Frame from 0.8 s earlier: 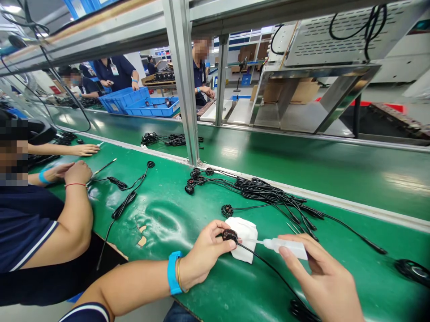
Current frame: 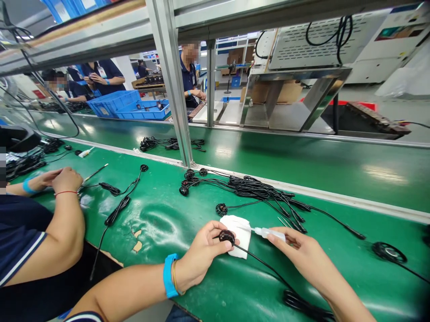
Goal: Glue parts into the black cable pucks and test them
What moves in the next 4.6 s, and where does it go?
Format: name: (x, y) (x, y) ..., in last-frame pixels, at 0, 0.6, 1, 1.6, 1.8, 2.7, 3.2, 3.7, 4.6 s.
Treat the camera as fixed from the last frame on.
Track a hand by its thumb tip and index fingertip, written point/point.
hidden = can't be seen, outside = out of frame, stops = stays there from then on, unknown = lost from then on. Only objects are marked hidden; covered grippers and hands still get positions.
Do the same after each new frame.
small translucent glue bottle: (272, 235) (283, 246) (280, 248) (273, 236) (270, 239) (268, 236) (261, 235) stops
black puck with cable: (227, 237) (225, 236) (225, 235) (227, 240) (228, 240) (227, 241) (229, 240) (229, 242) (230, 246)
left hand: (235, 245)/(225, 232) (235, 244)/(225, 231) (234, 242)/(224, 230) (236, 249)/(227, 235) (237, 248)/(228, 234) (238, 249)/(228, 236) (239, 248)/(229, 234) (238, 253)/(230, 238) (240, 260)/(237, 241)
right hand: (269, 234)/(267, 233) (278, 249)/(278, 242) (274, 252)/(276, 246) (270, 234)/(267, 235) (267, 238)/(267, 236) (259, 235)/(258, 228) (246, 255)/(243, 249) (244, 256)/(243, 256) (241, 257)/(247, 269)

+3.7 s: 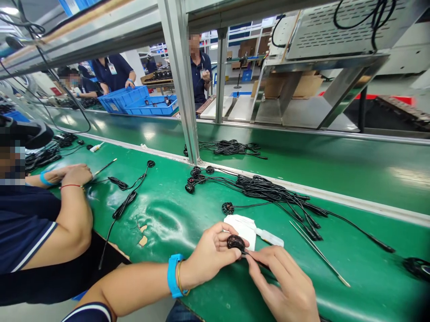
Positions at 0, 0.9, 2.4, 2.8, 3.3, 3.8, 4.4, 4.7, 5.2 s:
long metal tweezers: (319, 253) (319, 253) (261, 288) (282, 268) (277, 277) (278, 283) (269, 283) (314, 251) (313, 251)
left hand: (245, 256)/(236, 239) (247, 264)/(245, 243) (239, 257)/(243, 237) (242, 255)/(243, 239) (242, 259)/(244, 241) (242, 260)/(246, 242) (241, 261)/(246, 242) (242, 258)/(244, 239) (245, 254)/(241, 234)
right hand: (251, 260)/(250, 259) (248, 260)/(254, 274) (245, 263)/(239, 263) (260, 256)/(256, 255) (254, 263)/(252, 262) (253, 265)/(251, 265) (247, 264)/(245, 267) (298, 250)/(295, 241) (261, 256)/(261, 249)

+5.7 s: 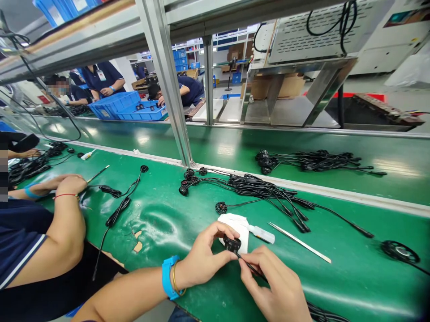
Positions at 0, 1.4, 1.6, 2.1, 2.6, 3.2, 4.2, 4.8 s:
black puck with cable: (232, 244) (233, 249) (232, 250) (234, 246) (218, 270) (211, 286) stops
left hand: (239, 256)/(233, 241) (235, 256)/(246, 250) (235, 258)/(245, 251) (236, 256)/(245, 247) (215, 228)/(225, 219) (221, 210)/(223, 202) (216, 212)/(220, 204) (216, 208)/(219, 199)
right hand: (245, 263)/(245, 267) (245, 263)/(244, 268) (245, 264)/(243, 269) (246, 262)/(249, 269) (230, 271)/(233, 276) (312, 203)/(306, 200) (294, 203)/(294, 196) (303, 203)/(305, 195)

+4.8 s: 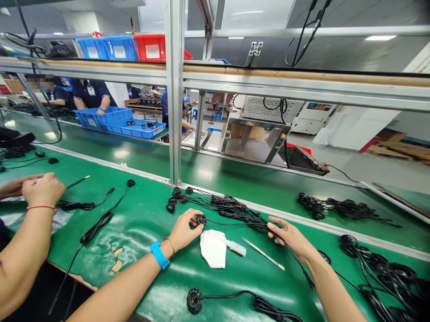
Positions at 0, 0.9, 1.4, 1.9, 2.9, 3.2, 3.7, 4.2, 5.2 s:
black puck with cable: (201, 220) (208, 227) (216, 242) (220, 251) (217, 250) (219, 251) (220, 254) stops
left hand: (200, 226)/(204, 217) (211, 235)/(211, 222) (220, 253)/(222, 235) (222, 258)/(227, 244) (215, 241)/(224, 244) (217, 248)/(224, 244) (220, 255)/(226, 249) (218, 251)/(225, 246) (221, 253)/(227, 246)
right hand: (267, 222)/(268, 218) (291, 226)/(302, 229) unknown

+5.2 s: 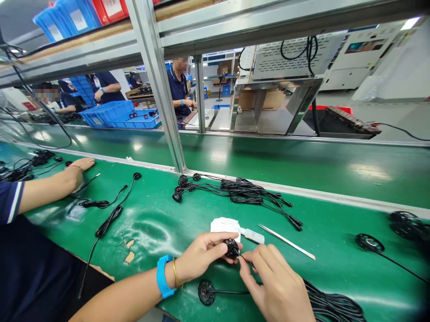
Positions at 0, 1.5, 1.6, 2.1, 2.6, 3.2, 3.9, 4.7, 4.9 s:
black puck with cable: (231, 249) (228, 244) (228, 244) (226, 255) (224, 255) (227, 254) (228, 248) stops
left hand: (231, 245)/(239, 235) (230, 244)/(237, 233) (228, 241)/(236, 232) (227, 236)/(241, 247) (226, 235)/(239, 250) (226, 239)/(239, 243) (230, 240)/(235, 234) (235, 253)/(234, 235) (232, 254)/(235, 232)
right hand: (245, 258)/(246, 266) (242, 257)/(240, 261) (243, 256)/(242, 261) (249, 256)/(242, 250) (256, 265)/(241, 255) (249, 260)/(239, 256) (242, 258)/(238, 258) (236, 258)/(234, 264) (237, 260)/(236, 266)

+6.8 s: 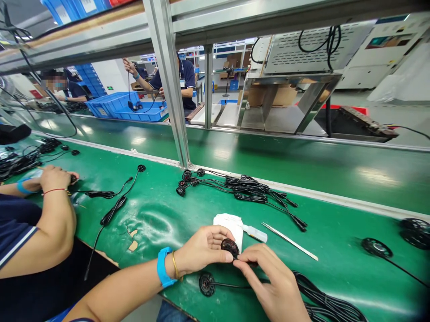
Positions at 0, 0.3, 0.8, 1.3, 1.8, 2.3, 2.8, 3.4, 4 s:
small translucent glue bottle: (256, 234) (256, 234) (256, 234) (256, 234) (261, 232) (270, 231) (268, 233) (283, 242) (276, 257)
black puck with cable: (229, 249) (229, 248) (235, 245) (230, 241) (228, 244) (222, 234) (220, 233) stops
left hand: (237, 263)/(234, 244) (235, 260)/(236, 247) (239, 260)/(240, 236) (238, 254)/(238, 233) (235, 256)/(236, 237) (232, 241)/(227, 230) (231, 239)/(224, 230) stops
right hand: (241, 261)/(242, 265) (241, 261)/(240, 262) (246, 253)/(249, 261) (240, 254)/(242, 260) (258, 234)/(257, 228) (264, 232)/(264, 227) (262, 236)/(263, 228) (277, 242)/(275, 239) (270, 258)/(268, 249)

